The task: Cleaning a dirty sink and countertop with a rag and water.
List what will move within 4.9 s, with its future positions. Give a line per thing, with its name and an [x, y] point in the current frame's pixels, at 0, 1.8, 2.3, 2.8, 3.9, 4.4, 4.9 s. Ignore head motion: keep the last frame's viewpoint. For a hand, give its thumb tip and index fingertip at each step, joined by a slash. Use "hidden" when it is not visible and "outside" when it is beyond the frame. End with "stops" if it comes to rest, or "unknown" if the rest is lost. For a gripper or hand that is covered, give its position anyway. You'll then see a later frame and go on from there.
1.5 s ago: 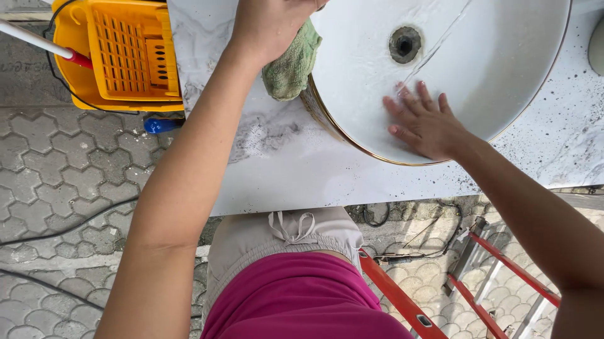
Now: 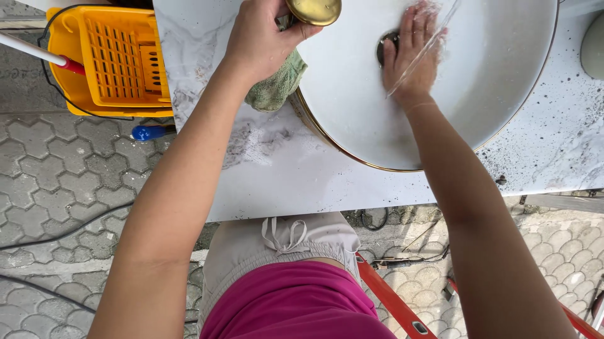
green cleaning rag: [277, 83] [327, 64] [322, 58] [119, 89] [229, 105] stops
gold drain stopper: [315, 8] [432, 47] [406, 39] [398, 35] [397, 43] stops
left hand: [322, 24]/outside [421, 54]/[431, 34] outside/[355, 1] outside/[78, 50] [358, 63]/[363, 61] [412, 31]/[400, 33] [133, 92]/[131, 88]
right hand: [385, 41]/[403, 5] [429, 62]/[437, 36] [406, 65]/[415, 20] [387, 50]/[409, 9] outside unknown

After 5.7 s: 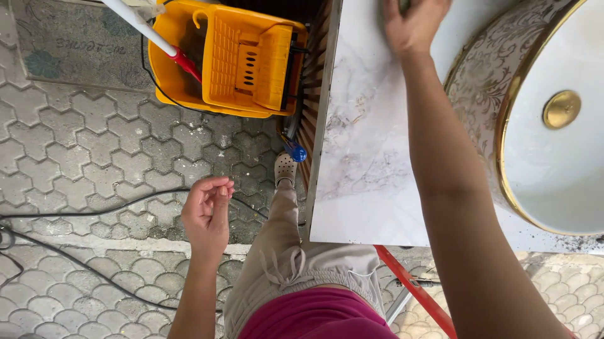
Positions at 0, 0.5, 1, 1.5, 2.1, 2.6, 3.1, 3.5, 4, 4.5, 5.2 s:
green cleaning rag: [406, 204] [404, 230] hidden hidden [516, 243] [399, 129] [361, 233] [425, 232] [341, 268] [424, 176] [559, 236]
left hand: [227, 188]/[228, 181] [272, 159]/[276, 154] [237, 177]/[237, 169] [263, 188]/[266, 182] [296, 216]/[298, 209] [286, 224]/[288, 216] [259, 200]/[265, 188] [291, 193]/[299, 184] [344, 206]/[348, 198] [359, 216]/[361, 193] [361, 217]/[362, 189]

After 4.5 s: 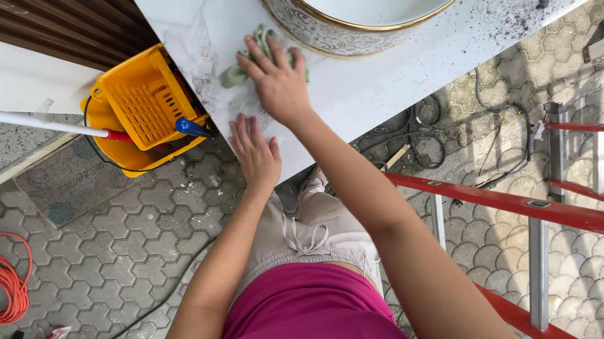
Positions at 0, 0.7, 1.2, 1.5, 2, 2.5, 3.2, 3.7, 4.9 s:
green cleaning rag: [257, 60] [472, 25] [303, 128] [464, 54] [375, 82] [505, 22] [465, 28] outside [445, 35]
left hand: [271, 139]/[251, 118] [280, 140]/[256, 116] [277, 141]/[262, 116] [278, 142]/[264, 116] [278, 139]/[263, 113] [278, 137]/[263, 111] [416, 81]/[422, 66] [454, 58]/[458, 41] [359, 47]/[362, 29]
right hand: [264, 78]/[246, 55] [473, 35]/[471, 26] [311, 150]/[302, 128] [462, 71]/[460, 57] [348, 99]/[351, 70] [476, 41]/[479, 26] [453, 52]/[450, 30] outside [435, 62]/[426, 44]

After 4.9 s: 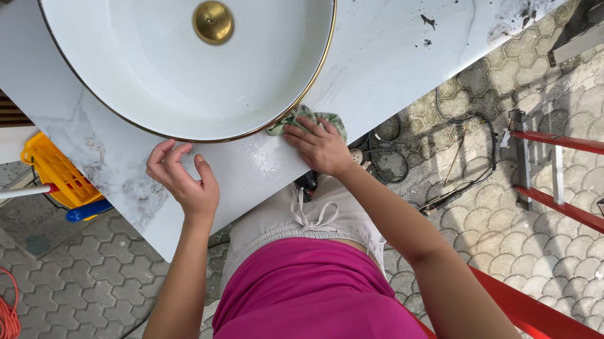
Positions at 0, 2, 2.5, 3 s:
green cleaning rag: [308, 123] [192, 59] stops

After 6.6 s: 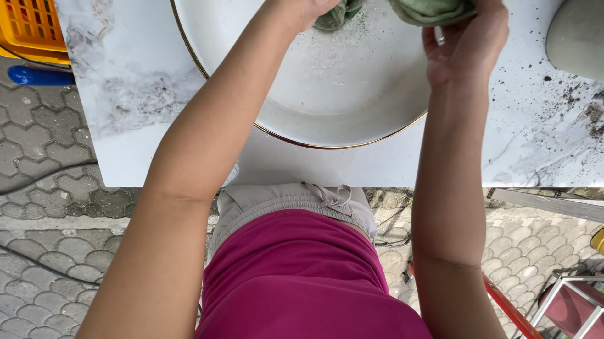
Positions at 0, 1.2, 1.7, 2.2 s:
green cleaning rag: [415, 9] [344, 18] [329, 5] [347, 0]
right hand: [453, 3]/[445, 1] outside outside outside

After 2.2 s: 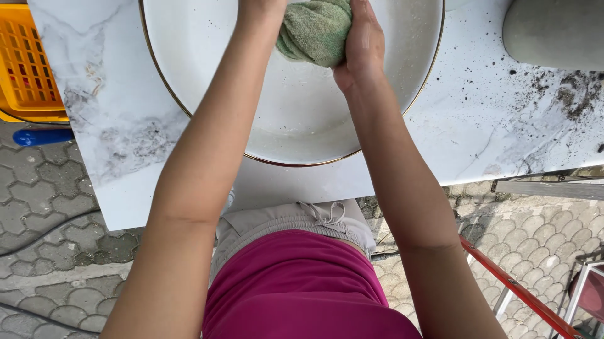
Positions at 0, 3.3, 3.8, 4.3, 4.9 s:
green cleaning rag: [314, 31] outside [499, 178] [434, 60] [236, 202]
right hand: outside outside [512, 172]/[498, 170] [419, 55]/[414, 35] [238, 214]/[220, 201]

